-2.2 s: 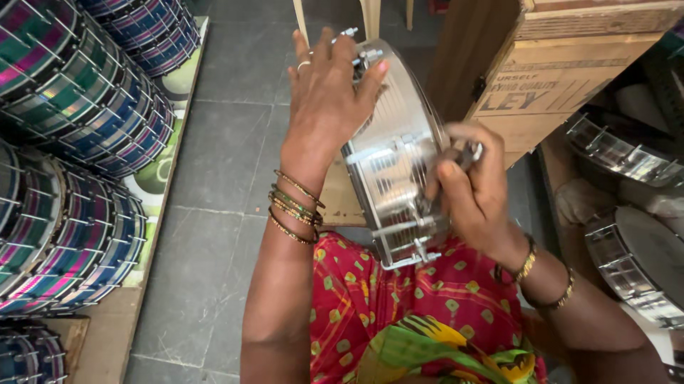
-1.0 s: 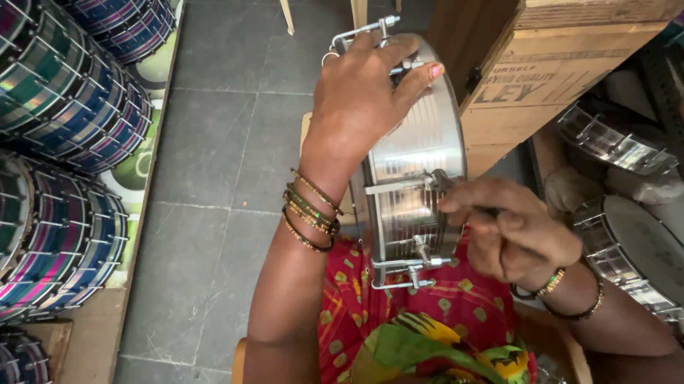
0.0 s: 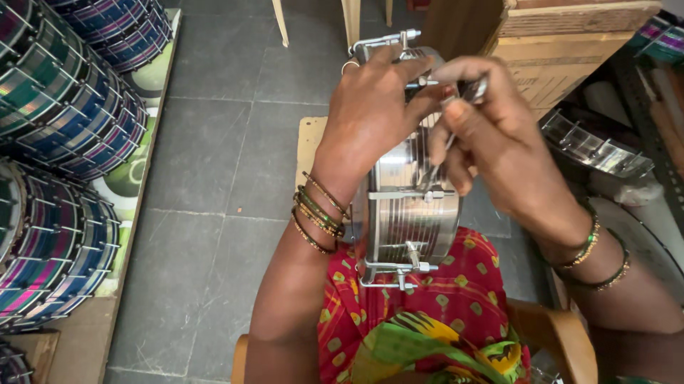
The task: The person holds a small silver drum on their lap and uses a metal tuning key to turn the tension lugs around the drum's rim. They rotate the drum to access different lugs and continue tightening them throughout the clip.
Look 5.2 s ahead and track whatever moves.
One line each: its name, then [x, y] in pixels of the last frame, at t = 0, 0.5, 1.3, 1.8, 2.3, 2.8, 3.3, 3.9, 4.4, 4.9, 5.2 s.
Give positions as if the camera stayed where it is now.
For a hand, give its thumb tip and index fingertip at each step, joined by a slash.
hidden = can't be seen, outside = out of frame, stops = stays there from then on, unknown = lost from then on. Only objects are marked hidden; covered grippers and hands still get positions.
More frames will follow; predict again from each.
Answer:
small silver drum: [408, 169] [404, 169] [404, 168] [405, 164] [406, 166] [411, 170] [413, 171] [416, 168] [430, 169] [425, 166] [422, 166]
metal wrench (tuning key): [452, 137] [454, 144] [450, 147] [536, 186] [423, 257] [519, 202] [456, 240] [488, 231] [517, 238] [552, 247] [540, 299]
left hand: [438, 97]/[427, 58] [449, 97]/[431, 61] [446, 101]/[431, 64] [443, 94]/[423, 61] [447, 101]/[427, 68] [462, 105]/[438, 70] [459, 101]/[436, 70] [401, 225]/[406, 162] [411, 206]/[393, 132] [413, 218]/[426, 201] [422, 231]/[423, 233]
right hand: [453, 99]/[437, 78] [454, 123]/[444, 99] [449, 128]/[441, 91] [518, 204]/[515, 155] [411, 246]/[407, 241] [509, 212]/[516, 164] [438, 237]/[444, 230] [486, 243]/[506, 213] [517, 246]/[541, 217] [575, 265]/[605, 223] [575, 320]/[533, 285]

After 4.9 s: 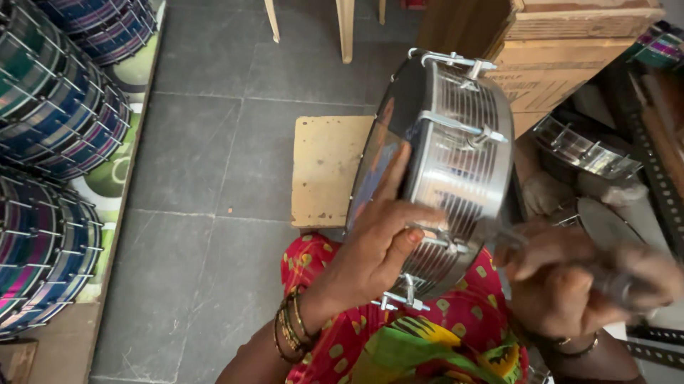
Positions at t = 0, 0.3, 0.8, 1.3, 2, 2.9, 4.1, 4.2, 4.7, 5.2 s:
small silver drum: [436, 176] [433, 175] [437, 176] [429, 175] [425, 173] [418, 176] [416, 175] [417, 171] [415, 171] [411, 167]
metal wrench (tuning key): [566, 265] [549, 314] [485, 304] [557, 222] [544, 238] [514, 277] [539, 207] [556, 254] [471, 166] [491, 262]
left hand: [422, 230]/[435, 212] [431, 243]/[431, 245] [422, 239]/[433, 230] [405, 229]/[413, 225] [395, 225]/[411, 207] [390, 218]/[406, 202] [389, 215]/[406, 202] [389, 215]/[405, 203] [391, 216]/[403, 213] [380, 211]/[390, 208]
right hand: [589, 284]/[623, 243] [585, 337]/[541, 299] [486, 347]/[482, 330] [556, 218]/[591, 163] [514, 237]/[537, 189] [520, 260]/[477, 251] [506, 192]/[535, 142] [508, 239]/[547, 206] [476, 144]/[471, 100] [528, 268]/[449, 254]

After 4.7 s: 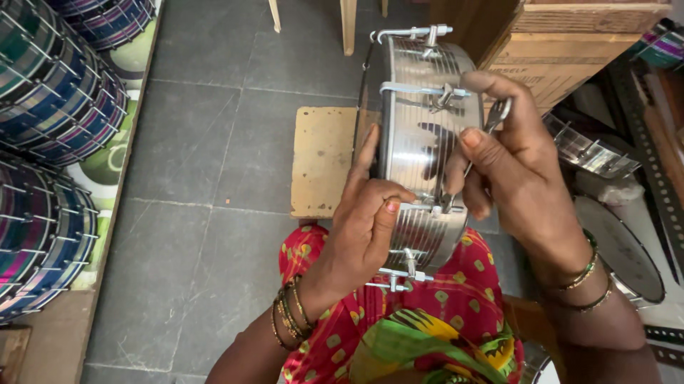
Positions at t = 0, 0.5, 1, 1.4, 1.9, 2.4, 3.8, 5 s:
small silver drum: [420, 157] [416, 152] [411, 153] [409, 155] [414, 156] [427, 159] [429, 153] [430, 171]
metal wrench (tuning key): [476, 151] [493, 247] [467, 244] [502, 145] [489, 244] [540, 163] [508, 182] [473, 176]
left hand: [395, 200]/[407, 199] [385, 195]/[394, 194] [397, 201]/[391, 192] [398, 202]/[396, 197] [397, 207]/[393, 202] [417, 229]/[407, 218] [421, 238]/[409, 231] [417, 227]/[413, 216]
right hand: [481, 129]/[476, 86] [530, 251]/[452, 240] [465, 264]/[445, 239] [486, 131]/[491, 77] [502, 226]/[520, 175] [533, 160]/[550, 106] [511, 182]/[516, 136] [453, 162]/[444, 121]

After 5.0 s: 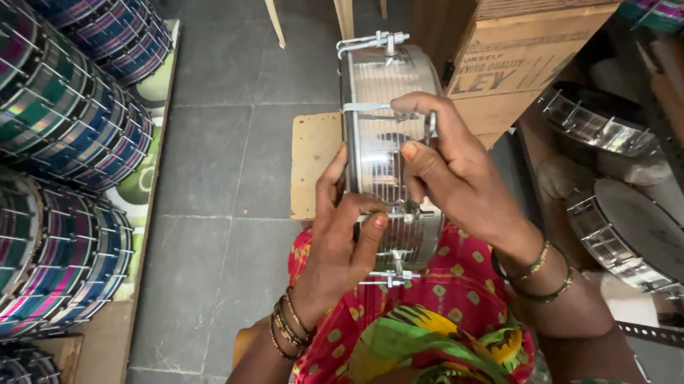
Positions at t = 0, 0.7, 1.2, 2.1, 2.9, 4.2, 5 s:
small silver drum: [390, 158] [392, 152] [386, 149] [392, 146] [383, 143] [396, 147] [386, 177]
metal wrench (tuning key): [424, 158] [474, 184] [492, 238] [519, 263] [466, 182] [480, 232] [537, 195]
left hand: [381, 211]/[379, 201] [373, 164]/[357, 110] [369, 163]/[354, 108] [388, 186]/[381, 134] [389, 186]/[377, 132] [387, 194]/[365, 132] [367, 204]/[369, 163]
right hand: [404, 146]/[393, 109] [458, 186]/[463, 134] [473, 241]/[491, 210] [528, 276]/[485, 233] [462, 181]/[468, 138] [463, 235]/[485, 200] [520, 192]/[551, 154]

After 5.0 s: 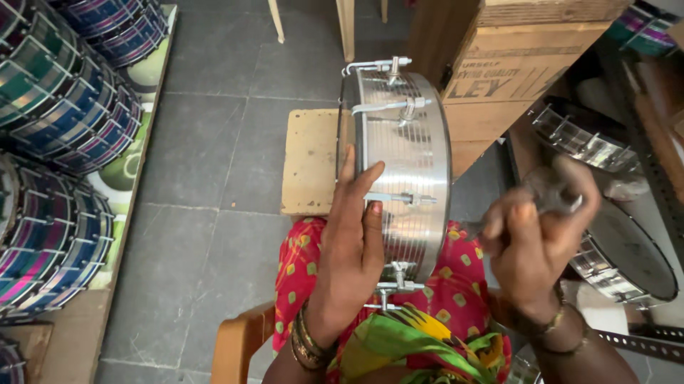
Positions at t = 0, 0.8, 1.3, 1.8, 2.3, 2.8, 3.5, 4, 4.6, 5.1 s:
small silver drum: [395, 179] [370, 117] [362, 113] [366, 121] [383, 116] [383, 120] [387, 118] [390, 120] [393, 113] [396, 110]
metal wrench (tuning key): [540, 205] [432, 196] [414, 208] [445, 202] [507, 181] [454, 149] [436, 231] [464, 157] [474, 146] [457, 142]
left hand: [375, 204]/[379, 165] [329, 87]/[336, 72] [337, 140]/[339, 126] [353, 113]/[335, 97] [367, 85]/[378, 59] [381, 122]/[390, 90] [379, 116]/[390, 80] [386, 123]/[398, 90] [387, 112]/[395, 79] [394, 112]/[403, 79]
right hand: [524, 201]/[555, 166] [402, 212]/[434, 157] [392, 220]/[428, 167] [428, 209]/[433, 169] [495, 176]/[506, 134] [443, 140]/[446, 108] [429, 259]/[428, 243] [459, 145]/[458, 107] [472, 139]/[479, 107] [453, 147]/[455, 126]

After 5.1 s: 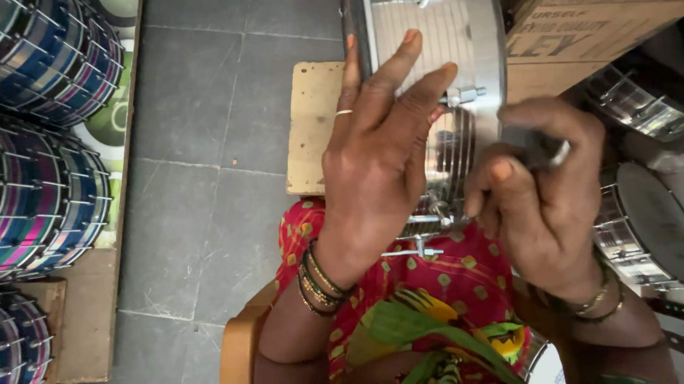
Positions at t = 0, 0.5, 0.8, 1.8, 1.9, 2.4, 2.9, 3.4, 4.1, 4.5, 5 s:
small silver drum: [430, 112] [445, 121] [446, 124] [440, 123] [440, 124] [438, 126] [440, 129] [438, 131] [449, 123] [445, 125] [445, 127]
metal wrench (tuning key): [513, 162] [500, 267] [571, 185] [553, 184] [531, 168] [449, 254] hidden hidden [591, 212] [544, 167] [531, 184]
left hand: [426, 113]/[445, 68] [444, 93]/[465, 54] [448, 104]/[473, 65] [437, 97]/[461, 61] [438, 102]/[465, 64] [435, 94]/[455, 60] [441, 104]/[462, 70] [435, 97]/[451, 66] [454, 103]/[479, 67] [452, 109]/[477, 71] [449, 108]/[475, 73]
right hand: [507, 169]/[512, 137] [482, 295]/[465, 266] [573, 175]/[578, 122] [549, 180]/[571, 123] [527, 157]/[536, 100] [429, 281]/[435, 276] outside outside [592, 197]/[599, 138] [546, 138]/[531, 100] [507, 188]/[512, 148]

